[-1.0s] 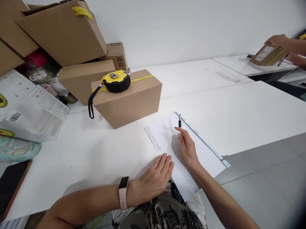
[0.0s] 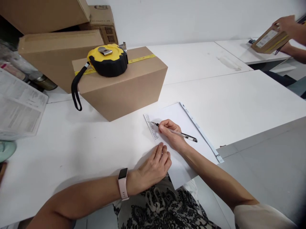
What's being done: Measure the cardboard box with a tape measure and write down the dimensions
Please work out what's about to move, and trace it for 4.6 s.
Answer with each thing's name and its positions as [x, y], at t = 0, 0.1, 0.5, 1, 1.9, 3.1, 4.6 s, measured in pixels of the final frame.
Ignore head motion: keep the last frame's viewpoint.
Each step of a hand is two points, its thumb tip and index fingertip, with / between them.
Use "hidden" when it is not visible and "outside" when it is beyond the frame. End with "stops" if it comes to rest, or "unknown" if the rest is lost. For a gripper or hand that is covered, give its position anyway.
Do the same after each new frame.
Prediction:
black and clear pen: [175, 132] [181, 133] [185, 127] [184, 126] [182, 130] [183, 137] [184, 134]
right hand: [161, 124]/[159, 127] [162, 124]/[162, 128] [161, 127]/[163, 132] [161, 131]/[163, 133] [158, 135]/[163, 136] [159, 139]/[165, 141] [161, 138]/[166, 140]

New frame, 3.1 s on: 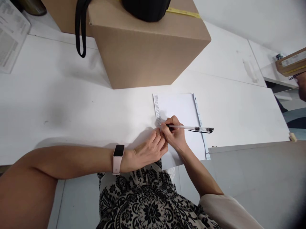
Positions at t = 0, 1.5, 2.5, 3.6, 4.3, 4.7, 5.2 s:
black and clear pen: [187, 128] [189, 126] [190, 126] [190, 125] [191, 125] [191, 124] [194, 125]
right hand: [162, 123]/[167, 127] [163, 123]/[169, 127] [165, 123]/[170, 127] [165, 122]/[170, 126] [165, 123]/[171, 127] [165, 122]/[172, 126] [168, 120]/[173, 125]

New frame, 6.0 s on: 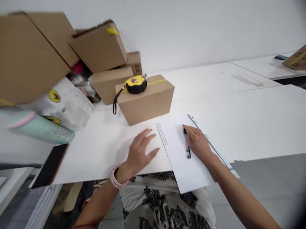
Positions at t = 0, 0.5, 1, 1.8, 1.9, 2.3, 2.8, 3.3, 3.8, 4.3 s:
yellow and black tape measure: [136, 85] [136, 83] [101, 98] [88, 133] [86, 141] [114, 156] [134, 138] [107, 130] [92, 130] [86, 134]
cardboard box with yellow tape stripe: [145, 101] [145, 101] [145, 101] [151, 120] [156, 131] [152, 135] stops
left hand: [158, 146]/[155, 135] [144, 88]/[126, 72] [90, 102]/[100, 94] unknown
right hand: [192, 134]/[182, 125] [187, 117]/[184, 108] [176, 104]/[174, 96] [191, 111]/[187, 101] [187, 114]/[183, 107] [188, 108]/[170, 110] [170, 139]/[170, 127] [197, 114]/[192, 111] [188, 114]/[182, 112] [183, 115]/[175, 113]

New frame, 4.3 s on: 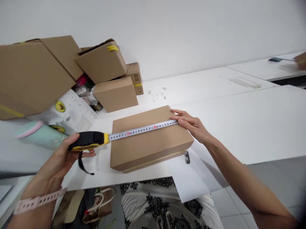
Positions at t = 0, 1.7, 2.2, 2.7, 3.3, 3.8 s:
yellow and black tape measure: [89, 141] hidden [215, 202] [215, 198] [215, 191] [213, 190]
right hand: [179, 120]/[172, 119] [163, 99]/[161, 99] [155, 107]/[156, 109] stops

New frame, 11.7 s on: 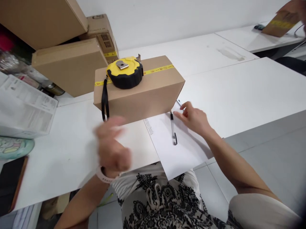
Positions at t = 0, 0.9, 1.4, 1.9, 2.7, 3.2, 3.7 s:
black and clear pen: [173, 128] [171, 129] [171, 118] [168, 116] stops
white paper pad with blue edge: [179, 141] [174, 132] stops
right hand: [173, 112]/[179, 109] [169, 121]/[167, 131] [149, 120]/[154, 122] [148, 121]/[153, 123] [148, 124]/[154, 125] stops

